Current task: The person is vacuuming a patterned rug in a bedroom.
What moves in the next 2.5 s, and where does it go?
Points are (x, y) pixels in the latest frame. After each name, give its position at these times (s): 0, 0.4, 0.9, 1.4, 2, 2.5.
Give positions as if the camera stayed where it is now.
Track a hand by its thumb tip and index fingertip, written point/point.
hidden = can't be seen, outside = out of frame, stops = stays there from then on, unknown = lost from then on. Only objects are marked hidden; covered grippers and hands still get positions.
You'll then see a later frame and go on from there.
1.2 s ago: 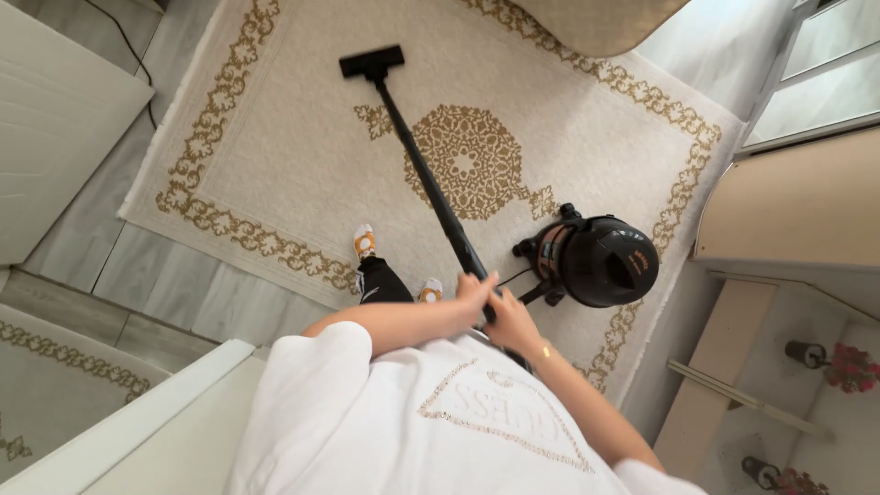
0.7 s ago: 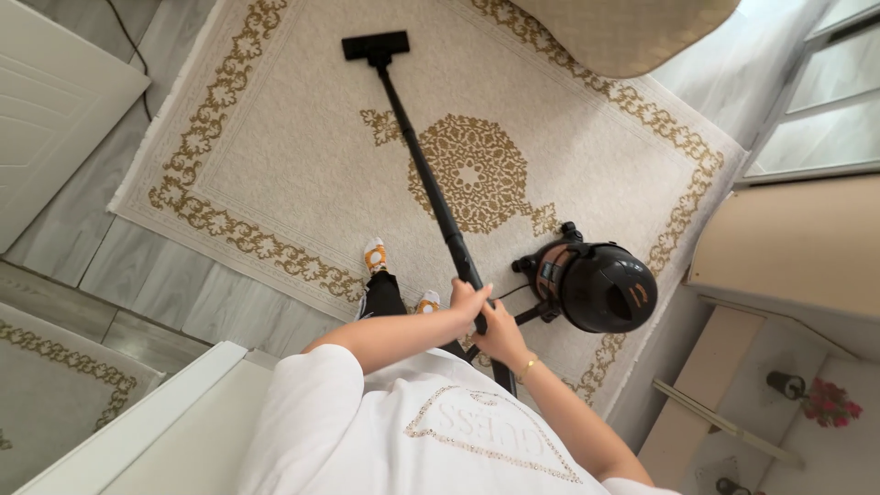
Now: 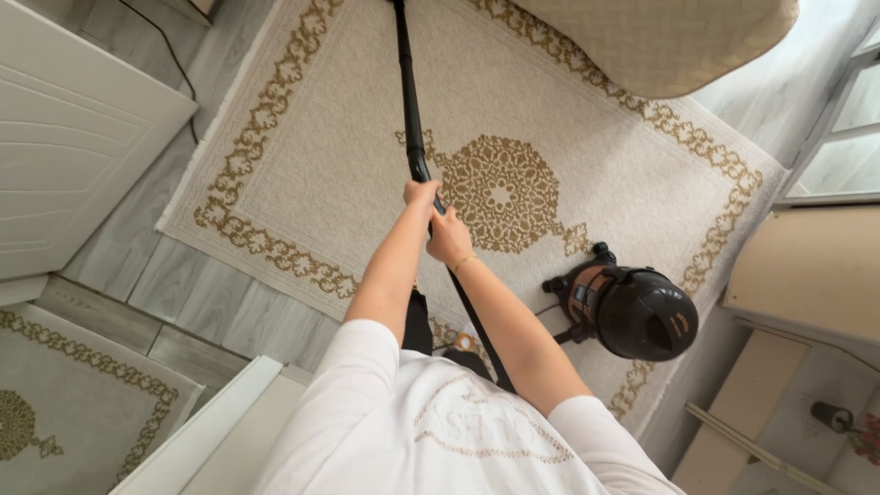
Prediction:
black vacuum wand with floor nozzle: (410, 94) (422, 175) (492, 300) (470, 252) (419, 155) (447, 262)
left hand: (441, 184)/(432, 187) (453, 248)/(449, 252) (552, 373)/(537, 372) (538, 347)/(520, 343) (473, 229)/(463, 232) (486, 310)/(480, 311)
right hand: (437, 240)/(427, 208) (458, 311)/(446, 283) (570, 449)/(557, 412) (546, 415)/(537, 377) (475, 294)/(467, 254) (500, 379)/(484, 346)

